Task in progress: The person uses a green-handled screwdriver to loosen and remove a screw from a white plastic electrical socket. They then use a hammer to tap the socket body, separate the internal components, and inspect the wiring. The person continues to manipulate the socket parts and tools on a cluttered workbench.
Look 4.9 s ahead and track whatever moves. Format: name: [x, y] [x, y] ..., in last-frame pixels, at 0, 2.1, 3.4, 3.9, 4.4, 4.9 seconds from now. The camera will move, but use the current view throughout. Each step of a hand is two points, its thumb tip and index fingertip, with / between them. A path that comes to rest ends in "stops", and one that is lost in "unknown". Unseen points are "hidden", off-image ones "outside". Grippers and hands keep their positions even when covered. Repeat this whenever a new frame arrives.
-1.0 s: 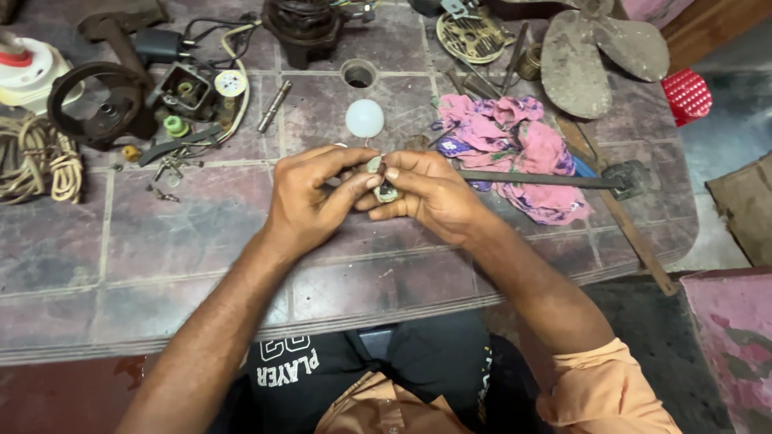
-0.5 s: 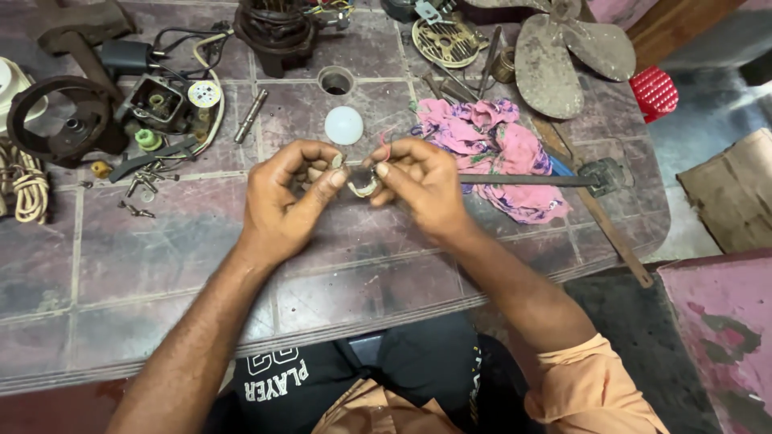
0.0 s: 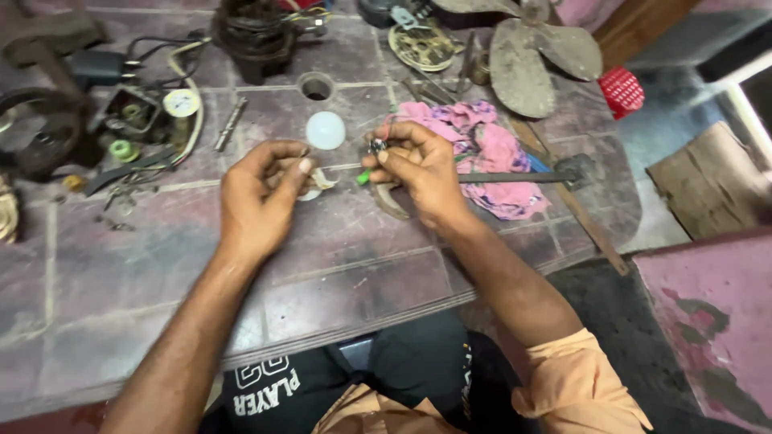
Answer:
small cream-coloured socket insert: [317, 180] [297, 194] [340, 184] [346, 183] [337, 177] [336, 178]
left hand: [306, 165]/[304, 152] [277, 194]/[264, 188] [313, 180]/[319, 164] [352, 212]/[332, 165] [330, 185]/[328, 169] [331, 187]/[333, 162]
right hand: [385, 149]/[383, 134] [382, 168]/[377, 140] [349, 176]/[349, 166] [354, 172]/[355, 163] [348, 185]/[336, 162] [349, 184]/[348, 182]

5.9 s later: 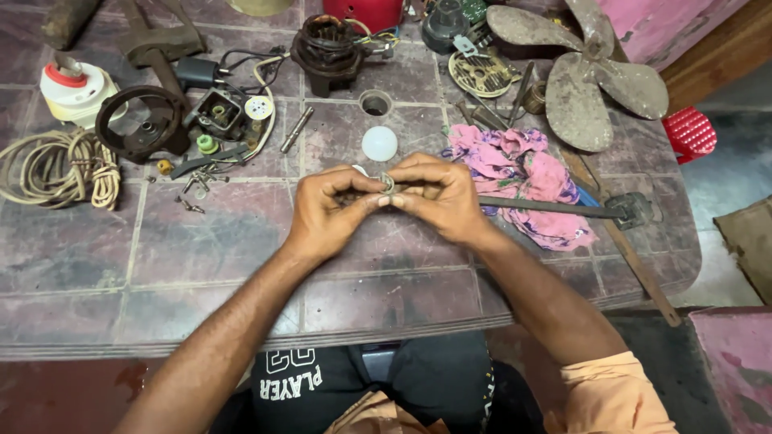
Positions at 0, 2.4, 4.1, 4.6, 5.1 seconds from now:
left hand: [382, 199]/[380, 189] [398, 238]/[397, 215] [378, 219]/[375, 194] [356, 200]/[341, 161] [356, 196]/[345, 161]
right hand: [396, 195]/[387, 177] [538, 70]/[543, 72] unknown

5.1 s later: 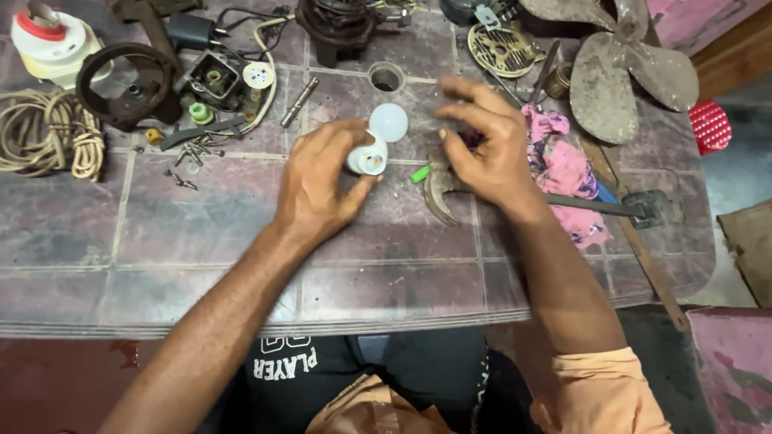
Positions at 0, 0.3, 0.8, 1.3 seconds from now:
white round plastic socket body: [367, 156] [366, 159] [330, 133] [332, 132]
claw hammer with dark metal handle: [540, 199] [540, 199] [527, 200] [559, 190]
left hand: [373, 177]/[365, 140] [378, 179]/[364, 140] [348, 146]/[318, 115] [347, 146]/[322, 114]
right hand: [445, 130]/[440, 114] [464, 139]/[461, 127] [462, 204]/[461, 178] [508, 179]/[507, 159]

